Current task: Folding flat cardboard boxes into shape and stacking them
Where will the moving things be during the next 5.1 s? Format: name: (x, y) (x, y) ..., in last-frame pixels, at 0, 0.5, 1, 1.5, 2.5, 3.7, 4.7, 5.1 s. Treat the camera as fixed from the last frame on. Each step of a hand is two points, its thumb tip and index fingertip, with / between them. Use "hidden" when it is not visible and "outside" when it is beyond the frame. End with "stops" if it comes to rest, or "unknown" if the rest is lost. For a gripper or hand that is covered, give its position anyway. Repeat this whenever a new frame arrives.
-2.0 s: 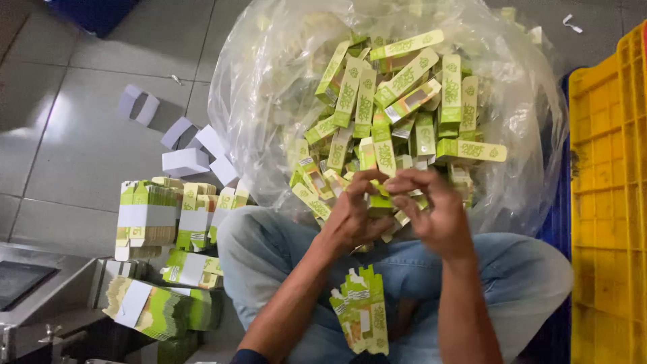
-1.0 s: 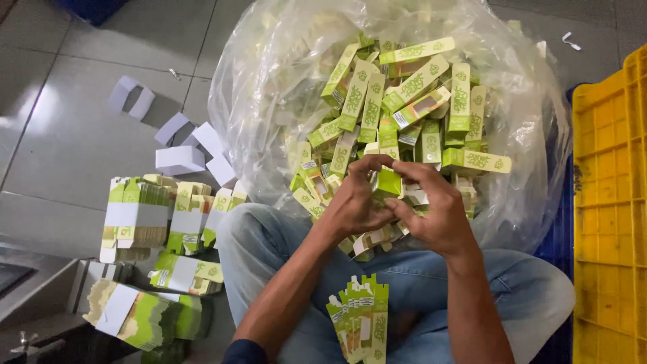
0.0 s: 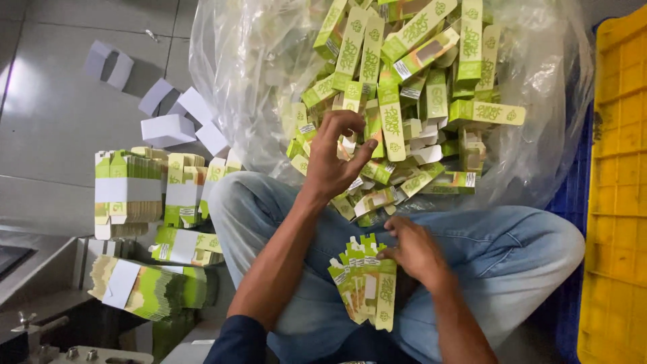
green and cream carton: (379, 287) (395, 172) (391, 151) (392, 155) (396, 160) (399, 169) (391, 165) (386, 163)
left hand: (378, 141)/(363, 125) (418, 206)/(393, 135) (406, 167)/(379, 133) (397, 171)/(391, 140) (398, 178)/(388, 150) (403, 187)/(394, 159) (398, 181)/(382, 153) (394, 182)/(379, 148)
right hand: (379, 258)/(385, 230) (427, 166)/(435, 147) (398, 161)/(409, 133) (395, 162)/(399, 143) (400, 166)/(410, 151) (406, 162)/(404, 160) (395, 176)/(391, 158) (385, 177)/(383, 146)

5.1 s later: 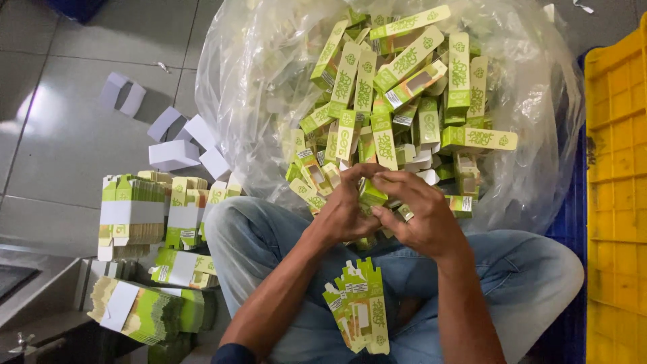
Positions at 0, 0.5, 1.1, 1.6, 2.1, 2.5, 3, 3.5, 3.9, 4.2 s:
green and cream carton: (372, 193) (368, 193) (383, 110) (398, 24) stops
green and cream carton: (372, 310) (372, 310) (372, 308) (373, 276) (379, 185) (374, 182) (379, 193) (378, 195) (388, 203) (390, 201)
left hand: (384, 210)/(366, 178) (380, 208)/(367, 165) (333, 156)/(302, 132) (354, 174)/(336, 147) (391, 203)/(364, 158) (388, 196)/(364, 159) (381, 195)/(375, 174) (392, 203)/(383, 188) (397, 212)/(387, 197) (395, 211)/(384, 193)
right hand: (374, 206)/(370, 176) (373, 208)/(380, 176) (367, 275)/(374, 249) (395, 254)/(389, 245) (383, 200)/(395, 167) (383, 191)/(383, 181) (382, 189)/(394, 178) (387, 193)/(386, 195) (395, 198)/(400, 193) (396, 202)/(404, 194)

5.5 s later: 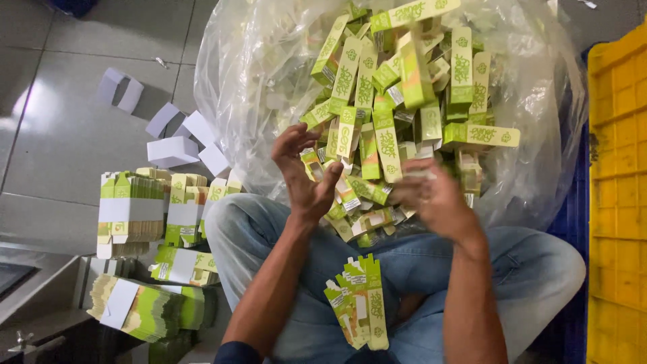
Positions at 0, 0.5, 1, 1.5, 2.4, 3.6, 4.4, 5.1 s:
green and cream carton: (370, 305) (371, 309) (386, 188) (385, 188) (388, 192) (391, 189) (441, 42) (441, 42)
green and cream carton: hidden hidden (369, 307) (369, 307) (369, 307) (369, 307) (373, 301) (385, 192)
left hand: (343, 164)/(296, 132) (350, 165)/(322, 142) (393, 212)/(378, 154) (388, 199)/(379, 169) (401, 209)/(384, 181) (400, 223)/(363, 152) (357, 172)/(327, 141) (392, 212)/(379, 168)
right hand: (405, 181)/(401, 162) (377, 274)/(379, 249) (402, 194)/(402, 175) (393, 196)/(396, 176) (393, 191)/(406, 183) (400, 205)/(413, 170) (375, 268)/(378, 249) (394, 203)/(408, 177)

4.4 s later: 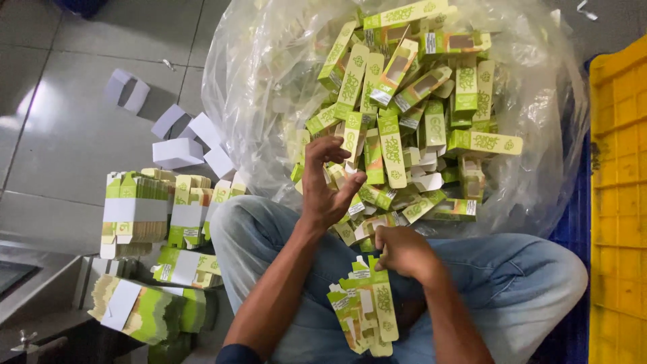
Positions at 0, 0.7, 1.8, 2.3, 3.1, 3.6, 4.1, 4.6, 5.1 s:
green and cream carton: (378, 301) (396, 192) (395, 193) (400, 201) (397, 202) (398, 199) (397, 191) (341, 49) (341, 49)
left hand: (367, 172)/(338, 140) (399, 213)/(387, 168) (403, 210)/(399, 191) (405, 218)/(401, 192) (404, 224)/(394, 184) (399, 220)/(392, 174) (391, 207)/(346, 136) (329, 160)/(310, 139) (345, 165)/(331, 146)
right hand: (380, 269)/(383, 250) (403, 204)/(418, 178) (397, 194)/(400, 193) (409, 207)/(414, 195) (411, 209)/(400, 196) (390, 221)/(418, 174) (407, 201)/(427, 169) (367, 296)/(362, 252) (372, 300)/(379, 277)

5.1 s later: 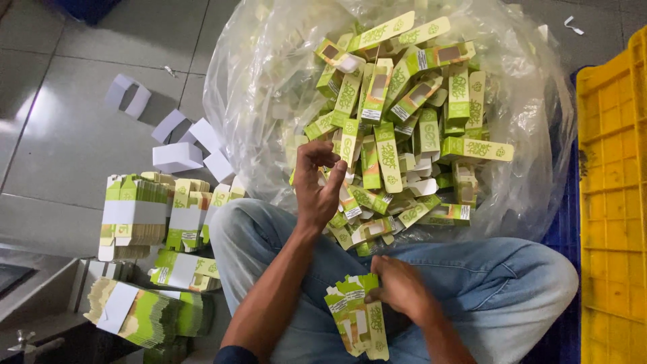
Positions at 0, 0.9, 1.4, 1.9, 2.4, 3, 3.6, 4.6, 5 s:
green and cream carton: (370, 318) (378, 186) (386, 190) (391, 200) (393, 201) (395, 200) (445, 164) stops
green and cream carton: hidden (372, 313) (372, 313) (372, 313) (372, 313) (372, 313) (370, 319) (402, 205) (393, 195)
left hand: (344, 165)/(330, 147) (394, 205)/(382, 171) (391, 197)/(375, 180) (395, 212)/(383, 192) (396, 219)/(388, 187) (402, 234)/(382, 165) (346, 167)/(324, 139) (411, 248)/(396, 173) (394, 213)/(389, 179)
right hand: (369, 301)/(376, 278) (386, 201)/(395, 179) (396, 187)/(399, 181) (394, 208)/(408, 192) (400, 199)/(398, 195) (396, 221)/(403, 190) (361, 304)/(367, 277) (418, 216)/(431, 201) (400, 211)/(400, 201)

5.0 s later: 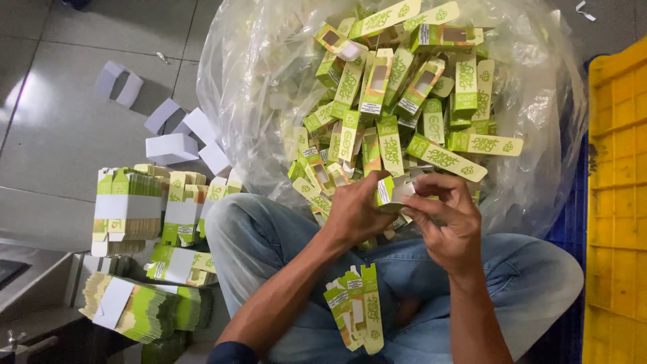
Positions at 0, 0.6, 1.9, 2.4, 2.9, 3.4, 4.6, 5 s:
green and cream carton: (394, 192) (401, 203) (402, 206) (403, 203) (450, 92) stops
green and cream carton: (366, 309) (366, 309) (366, 309) (366, 309) (366, 309) (394, 250) (401, 205) (400, 209)
left hand: (395, 209)/(390, 173) (401, 213)/(389, 197) (393, 222)/(395, 191) (398, 224)/(390, 184) (353, 166)/(320, 131) (388, 216)/(373, 161) (402, 217)/(396, 202) (401, 223)/(394, 200)
right hand: (401, 207)/(401, 197) (406, 205)/(419, 195) (406, 205)/(409, 200) (395, 219)/(394, 196) (367, 282)/(370, 241) (428, 238)/(430, 224) (403, 208)/(407, 199) (411, 212)/(419, 202)

